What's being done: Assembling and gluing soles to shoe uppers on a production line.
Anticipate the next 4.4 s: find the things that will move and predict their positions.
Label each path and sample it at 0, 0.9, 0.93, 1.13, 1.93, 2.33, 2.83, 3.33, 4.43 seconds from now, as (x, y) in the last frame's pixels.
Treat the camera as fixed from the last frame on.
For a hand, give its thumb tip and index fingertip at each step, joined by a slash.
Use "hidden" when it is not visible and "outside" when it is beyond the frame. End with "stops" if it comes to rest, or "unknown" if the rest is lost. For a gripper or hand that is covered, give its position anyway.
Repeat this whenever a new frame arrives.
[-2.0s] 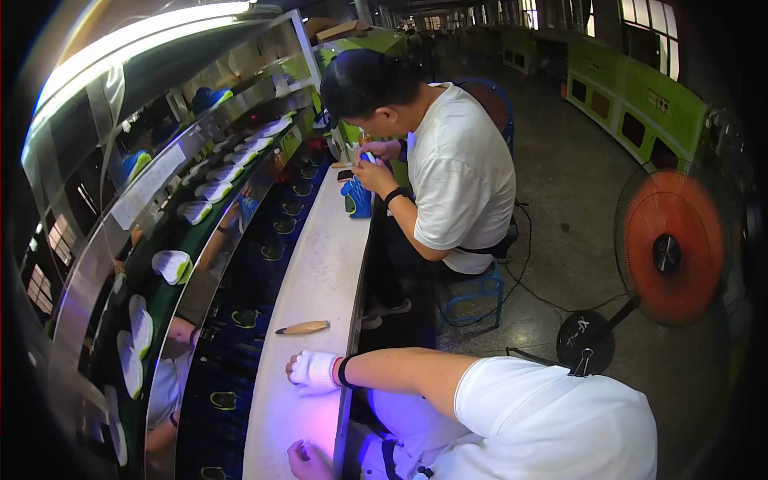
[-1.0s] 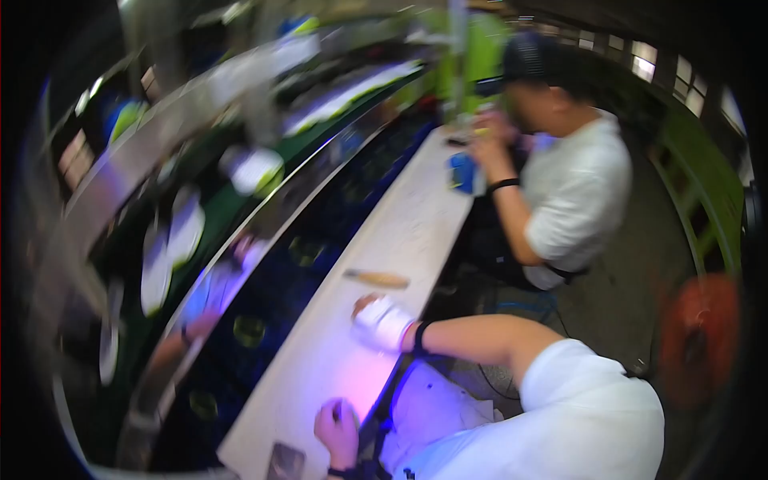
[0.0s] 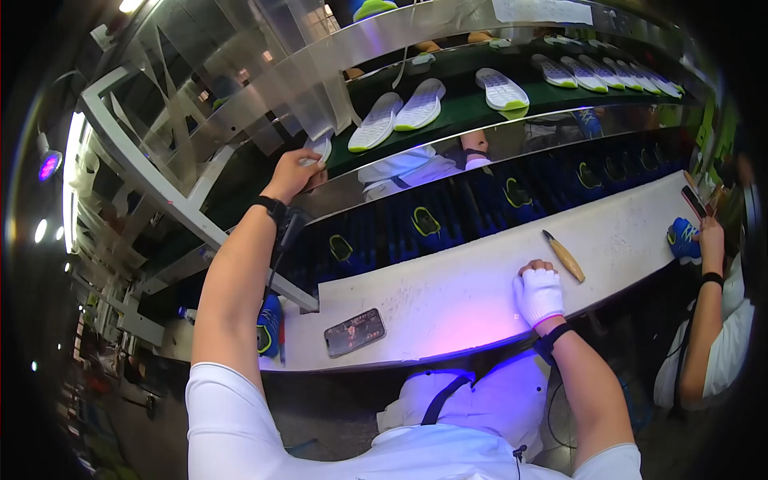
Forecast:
white and lime shoe sole: (317, 149) (484, 286) (484, 286) (484, 286) (495, 293) (494, 302) (502, 312) (443, 332) (427, 348)
blue shoe upper: (343, 250) (343, 250) (343, 250) (358, 258) (428, 295) (445, 298) (448, 309) (444, 311) (440, 323)
left hand: (314, 163)/(313, 159) (445, 260)/(444, 246) (430, 243)/(428, 230) (300, 254)/(296, 249) (408, 303)/(420, 302) (467, 282)/(448, 276) (458, 328)/(447, 293) (446, 368)/(439, 344) (402, 339)/(401, 326)
right hand: (518, 279)/(523, 276) (515, 287)/(523, 269) (513, 293)/(522, 273) (495, 295)/(501, 270) (508, 331)/(516, 307) (524, 313)/(533, 298) (545, 309)/(555, 301) (470, 353)/(485, 341) (439, 373)/(456, 349)

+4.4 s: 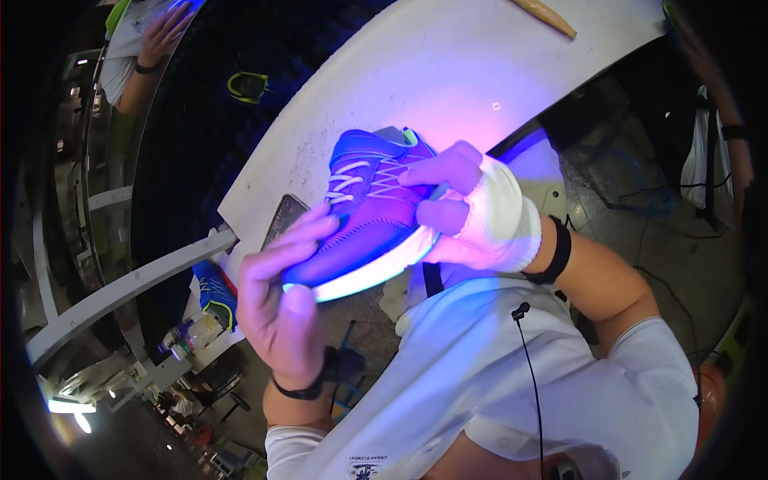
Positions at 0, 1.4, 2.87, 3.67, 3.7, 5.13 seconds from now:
white and lime shoe sole: (366, 272) (458, 258) (551, 142) (275, 48) (251, 70) (342, 249)
blue shoe upper: (364, 210) (435, 187) (526, 113) (289, 129) (283, 138) (323, 190)
left hand: (307, 299)/(305, 244) (445, 255)/(431, 183) (482, 190)/(475, 137) (367, 156)/(336, 99) (357, 156)/(326, 105) (306, 255)/(256, 215)
right hand: (416, 254)/(422, 215) (472, 288)/(490, 184) (557, 156)/(556, 119) outside outside (416, 189)/(420, 94)

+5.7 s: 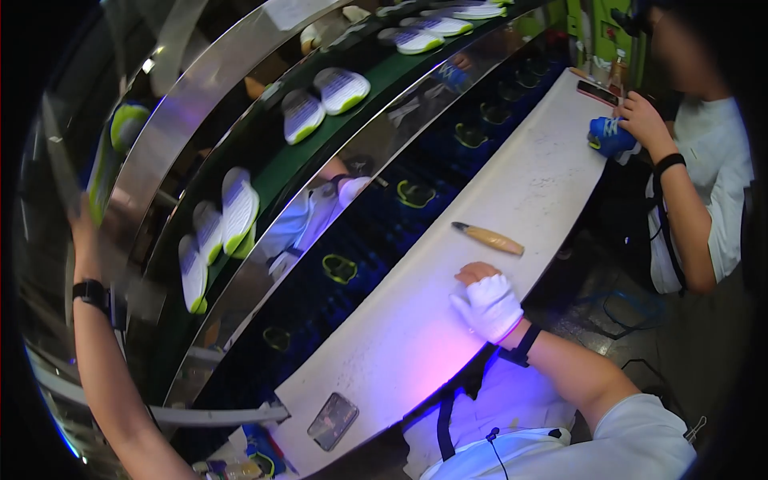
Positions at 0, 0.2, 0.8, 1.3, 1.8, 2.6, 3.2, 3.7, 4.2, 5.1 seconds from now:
white and lime shoe sole: (98, 192) (115, 197) hidden hidden hidden hidden hidden hidden hidden hidden
white and lime shoe sole: (192, 274) (192, 274) (228, 222) (263, 324) (436, 325) (465, 307) (480, 323) (479, 380) (442, 412) (402, 422)
blue shoe upper: (278, 340) (278, 340) (278, 340) hidden hidden (382, 323) (420, 329) (430, 344) (436, 368) (407, 390)
left hand: (86, 186)/(82, 185) (97, 187)/(110, 197) (242, 231)/(240, 229) (301, 375)/(295, 362) (299, 307)/(288, 295) (354, 322)/(382, 312) (432, 303)/(410, 306) (431, 370)/(399, 372) (436, 432)/(418, 412) (418, 451)/(393, 400)
right hand: (458, 300)/(462, 279) (472, 298)/(478, 284) (470, 290)/(481, 282) (518, 197)/(535, 150) (449, 319)/(446, 300) (473, 292)/(467, 288) (489, 320)/(492, 299) (489, 384)/(499, 355) (451, 414)/(465, 394) (435, 414)/(438, 392)

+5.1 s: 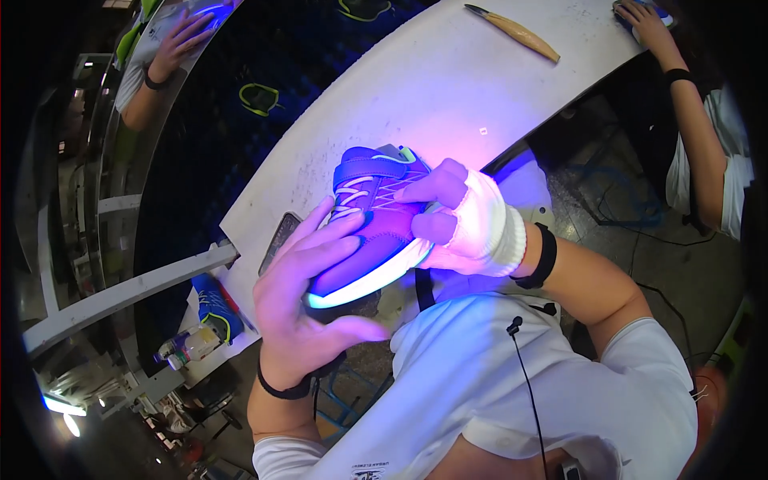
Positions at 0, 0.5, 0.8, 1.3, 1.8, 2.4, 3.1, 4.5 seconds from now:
white and lime shoe sole: (370, 280) (365, 276) (387, 257) (496, 231) (501, 240) (522, 185) (374, 100) (421, 265)
blue shoe upper: (370, 222) (348, 238) (358, 232) (460, 181) (458, 184) (488, 152) (339, 143) (389, 218)
left hand: (401, 334)/(353, 242) (360, 301)/(322, 232) (376, 276)/(317, 219) (461, 250)/(447, 210) (491, 246)/(454, 229) (473, 198)/(466, 170) (379, 183)/(343, 108) (421, 352)/(387, 225)
right hand: (414, 261)/(420, 227) (396, 255)/(408, 219) (395, 253)/(376, 215) (478, 272)/(481, 184) (481, 278)/(485, 201) (544, 186)/(538, 148) (322, 103)/(315, 84) (432, 249)/(427, 143)

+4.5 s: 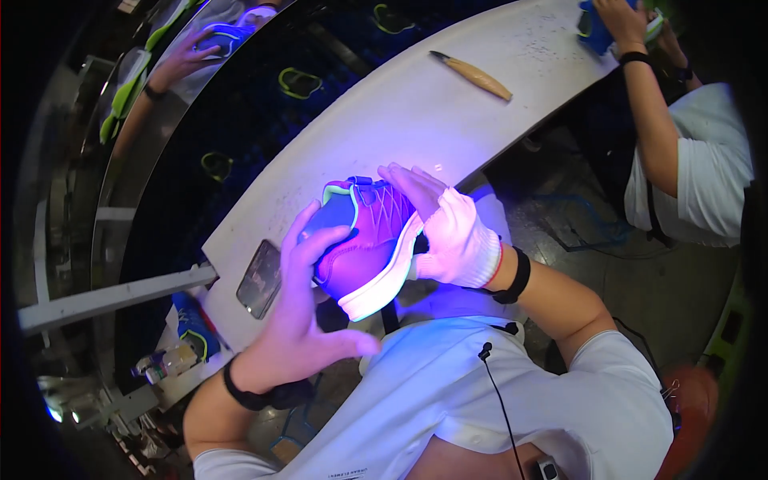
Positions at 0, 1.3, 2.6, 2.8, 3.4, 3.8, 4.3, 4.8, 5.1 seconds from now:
white and lime shoe sole: hidden (108, 117) (412, 165) (426, 159) (430, 143) (492, 133) (411, 248) (414, 292) (392, 299)
blue shoe upper: (217, 168) (217, 168) (215, 171) (215, 171) (351, 191) (371, 172) (372, 207) (381, 242) (380, 242)
left hand: (386, 353)/(355, 241) (125, 138)/(125, 129) (189, 202)/(184, 191) (204, 156)/(216, 150) (357, 183)/(337, 154) (386, 143)/(363, 120) (378, 258)/(360, 249) (408, 316)/(366, 305) (384, 318)/(355, 255)
right hand: (396, 267)/(391, 175) (430, 126)/(440, 108) (414, 148)/(414, 140) (425, 135)/(426, 129) (465, 196)/(470, 174) (523, 133)/(510, 117) (422, 258)/(432, 229) (417, 315)/(440, 262) (401, 316)/(415, 274)

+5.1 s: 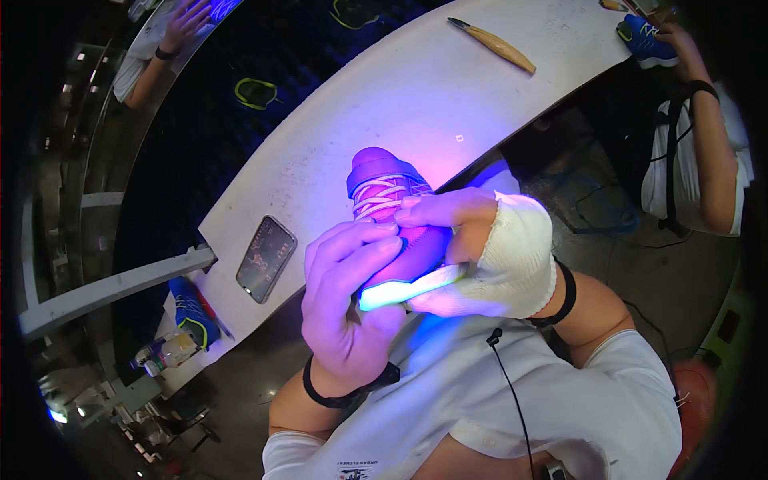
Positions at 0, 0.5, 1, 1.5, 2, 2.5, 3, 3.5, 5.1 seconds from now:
white and lime shoe sole: (410, 288) (361, 291) (351, 287) (368, 303) (495, 245) (474, 189) (424, 193) (324, 140) (444, 223)
blue shoe upper: (394, 222) (354, 238) (334, 254) (353, 254) (454, 192) (435, 160) (414, 161) (294, 153) (392, 217)
left hand: (404, 312)/(368, 238) (384, 340)/(332, 253) (342, 321)/(299, 258) (338, 343)/(310, 253) (462, 257)/(440, 236) (442, 206)/(438, 176) (382, 228)/(367, 173) (353, 218)/(307, 126) (402, 255)/(387, 165)
right hand: (418, 305)/(436, 259) (409, 271)/(403, 235) (383, 273)/(386, 227) (398, 265)/(406, 214) (469, 275)/(480, 199) (482, 208)/(489, 155) (454, 179)/(467, 142) (291, 187)/(298, 140) (438, 252)/(404, 137)

